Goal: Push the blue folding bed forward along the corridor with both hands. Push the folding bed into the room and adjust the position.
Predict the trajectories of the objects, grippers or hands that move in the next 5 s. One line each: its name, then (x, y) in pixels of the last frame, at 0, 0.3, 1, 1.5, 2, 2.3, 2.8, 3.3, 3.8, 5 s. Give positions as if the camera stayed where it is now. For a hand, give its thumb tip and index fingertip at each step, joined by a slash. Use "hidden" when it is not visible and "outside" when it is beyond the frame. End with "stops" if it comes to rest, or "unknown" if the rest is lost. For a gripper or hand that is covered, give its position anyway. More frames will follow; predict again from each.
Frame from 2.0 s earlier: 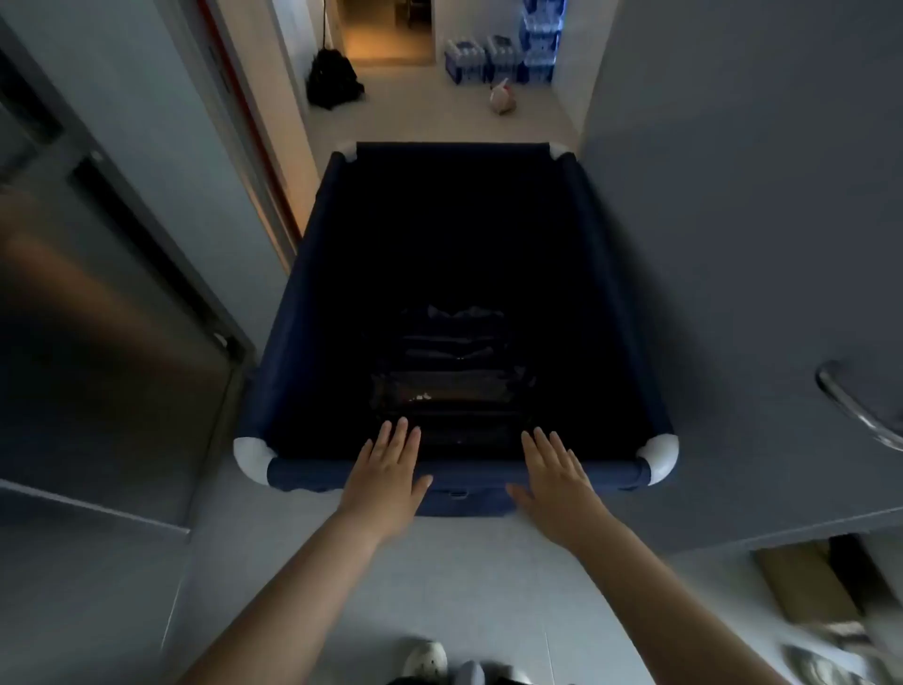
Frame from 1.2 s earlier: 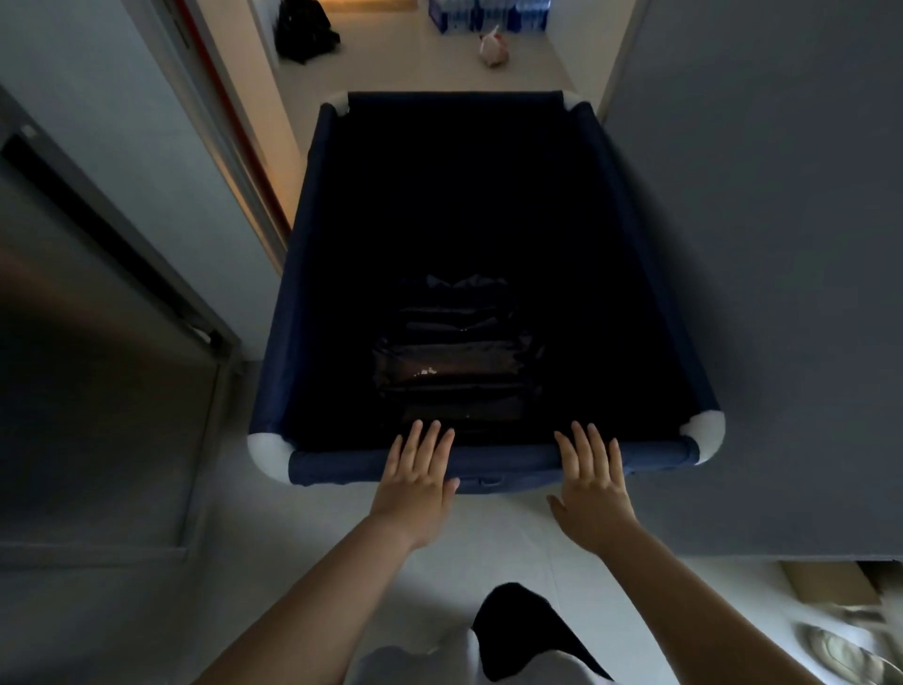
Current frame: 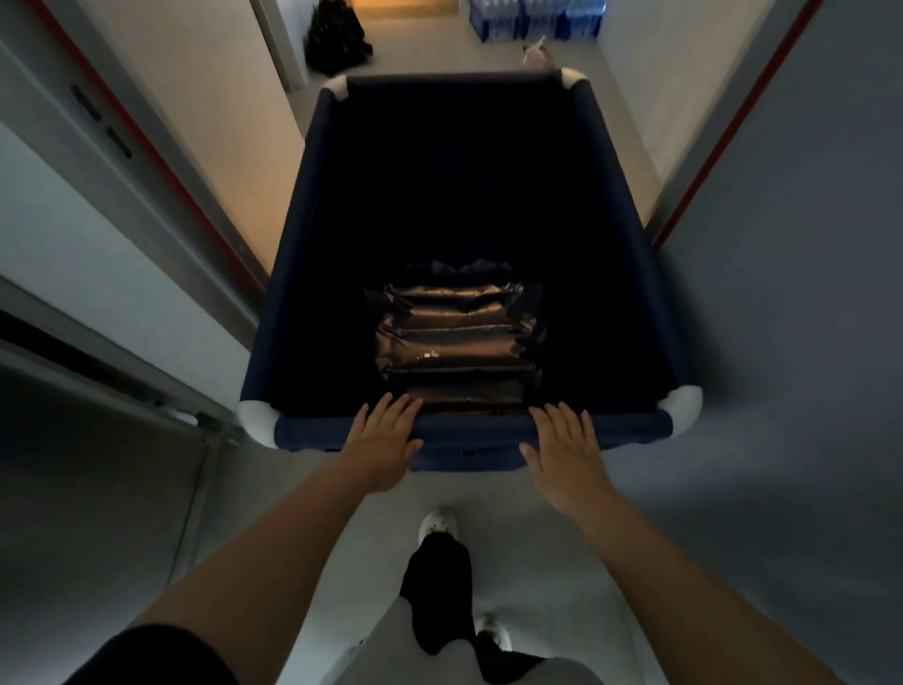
navy blue folding bed with white corners: (463, 257) (459, 204) (469, 124) (476, 71) (483, 29) (492, 11) outside outside outside outside
left hand: (418, 431)/(415, 393) (420, 367)/(419, 335) (424, 252)/(424, 229) (434, 185)/(434, 168) (443, 131)/(446, 116) (447, 108)/(451, 95) (466, 66)/(466, 58) (469, 55)/(478, 36) (428, 42)/(443, 29) (396, 19)/(422, 21)
right hand: (523, 436)/(534, 400) (512, 369)/(529, 341) (494, 256)/(516, 243) (497, 179)/(516, 172) (500, 133)/(516, 131) (501, 111)/(517, 109) (513, 74)/(528, 74) (525, 56)/(536, 55) (464, 36)/(484, 30) (426, 28)/(447, 14)

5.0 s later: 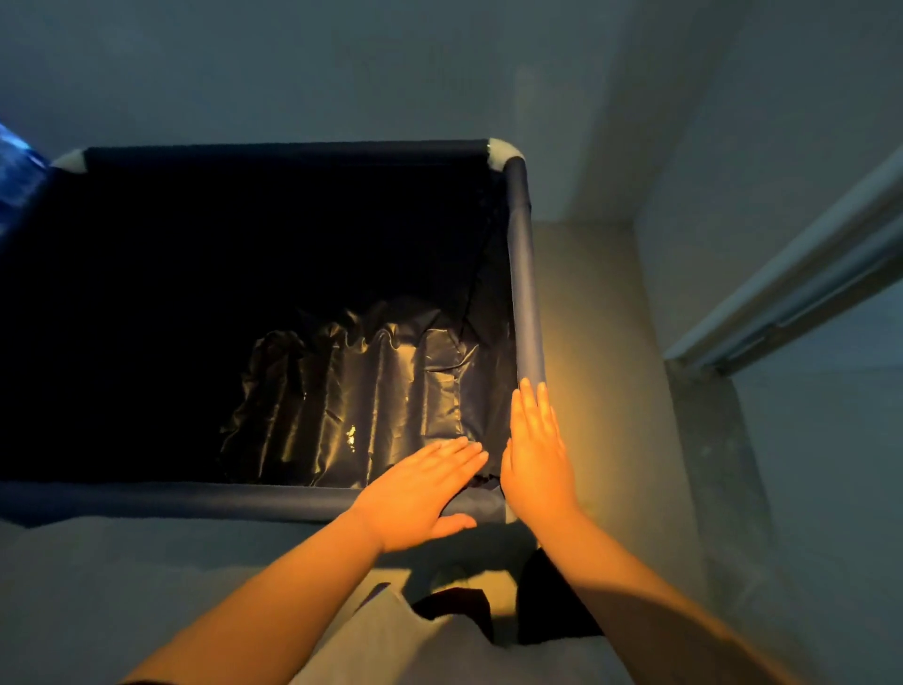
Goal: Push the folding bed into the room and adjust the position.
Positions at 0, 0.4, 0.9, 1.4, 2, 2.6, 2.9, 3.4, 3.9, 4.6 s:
navy blue folding bed with white corners: (268, 318) (298, 325) (415, 325) (483, 330) (489, 317) (475, 238) (466, 198) (460, 162) (456, 166) (498, 209)
left hand: (477, 514)/(483, 446) (548, 507)/(547, 441) (697, 469)/(690, 405) (689, 479)/(695, 415) (674, 471)/(692, 417) (558, 425)/(579, 379) (471, 374)/(491, 325) (416, 316)/(426, 270) (438, 336)/(440, 289) (591, 368)/(604, 326)
right hand: (524, 437)/(522, 383) (591, 429)/(574, 370) (706, 394)/(689, 338) (734, 377)/(732, 347) (749, 373)/(743, 353) (672, 381)/(676, 367) (559, 368)/(577, 349) (467, 329)/(484, 312) (499, 339)/(505, 326) (677, 348)/(660, 327)

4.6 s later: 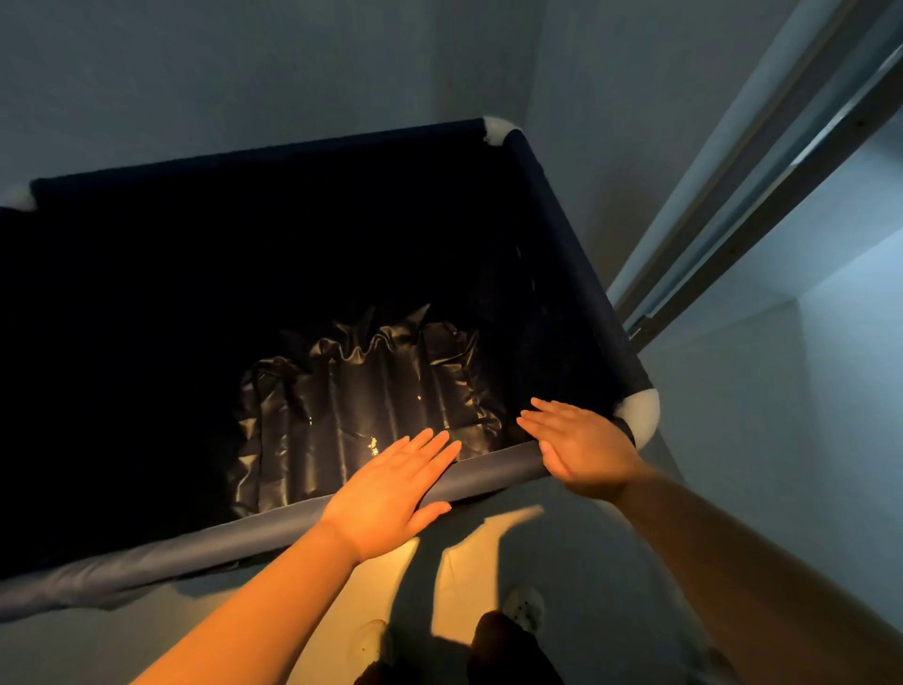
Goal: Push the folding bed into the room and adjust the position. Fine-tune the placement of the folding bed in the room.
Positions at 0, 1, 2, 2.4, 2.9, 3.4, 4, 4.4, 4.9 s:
navy blue folding bed with white corners: (296, 332) (427, 316) (367, 212) (308, 203) (262, 221) (287, 273) (394, 287) (387, 285) (368, 217)
left hand: (450, 500)/(456, 440) (624, 420)/(631, 371) (388, 337)/(386, 330) (336, 321)/(332, 335) (356, 348)/(346, 357) (461, 407)/(467, 356) (553, 391)/(585, 343) (543, 400)/(564, 353) (473, 336)/(497, 297)
right hand: (539, 439)/(520, 412) (681, 331)/(662, 330) (474, 371)/(473, 373) (419, 349)/(422, 353) (450, 346)/(449, 345) (533, 304)/(526, 314) (609, 279)/(645, 254) (615, 273)/(648, 250) (575, 277)/(615, 258)

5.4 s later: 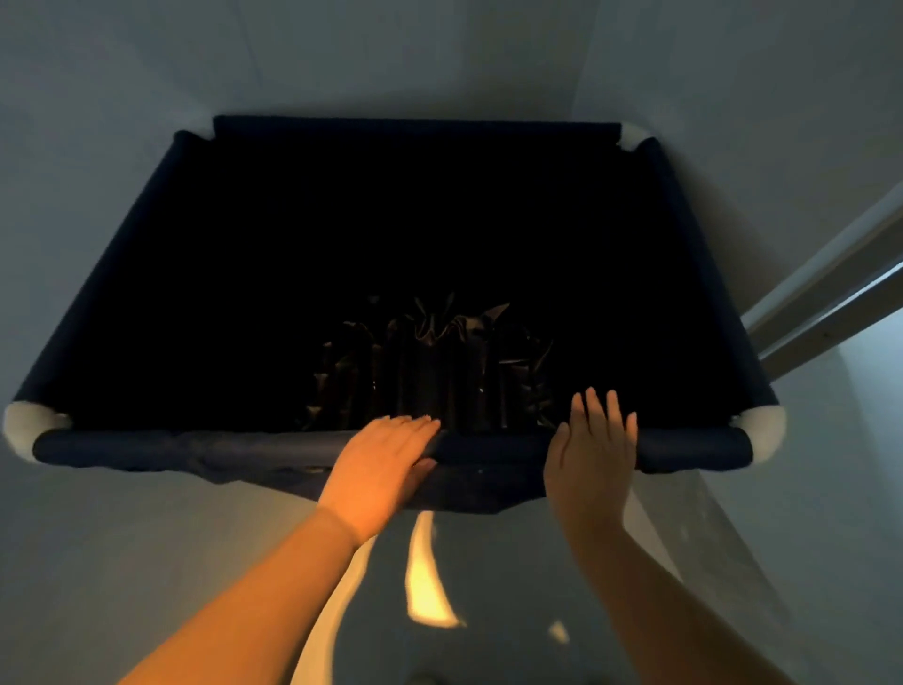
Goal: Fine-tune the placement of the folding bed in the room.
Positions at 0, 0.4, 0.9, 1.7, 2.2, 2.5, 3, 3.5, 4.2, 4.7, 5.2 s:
navy blue folding bed with white corners: (406, 290) (351, 303) (347, 337) (472, 364) (492, 305) (477, 262) (414, 254) (432, 221) (446, 209) (452, 205) (444, 206)
left hand: (427, 465)/(431, 420) (406, 468)/(401, 433) (429, 508)/(417, 469) (625, 481)/(674, 422) (564, 454)/(586, 404) (502, 428)/(542, 374) (473, 396)/(515, 348) (528, 355)/(561, 303) (552, 337)/(566, 304) (608, 321)/(633, 287) (602, 320)/(623, 285)
right hand: (568, 420)/(583, 398) (538, 420)/(547, 396) (554, 427)/(548, 399) (715, 344)/(699, 315) (663, 348)/(660, 316) (649, 343)/(642, 324) (605, 319)/(603, 303) (637, 277)/(628, 263) (632, 287)/(619, 285) stops

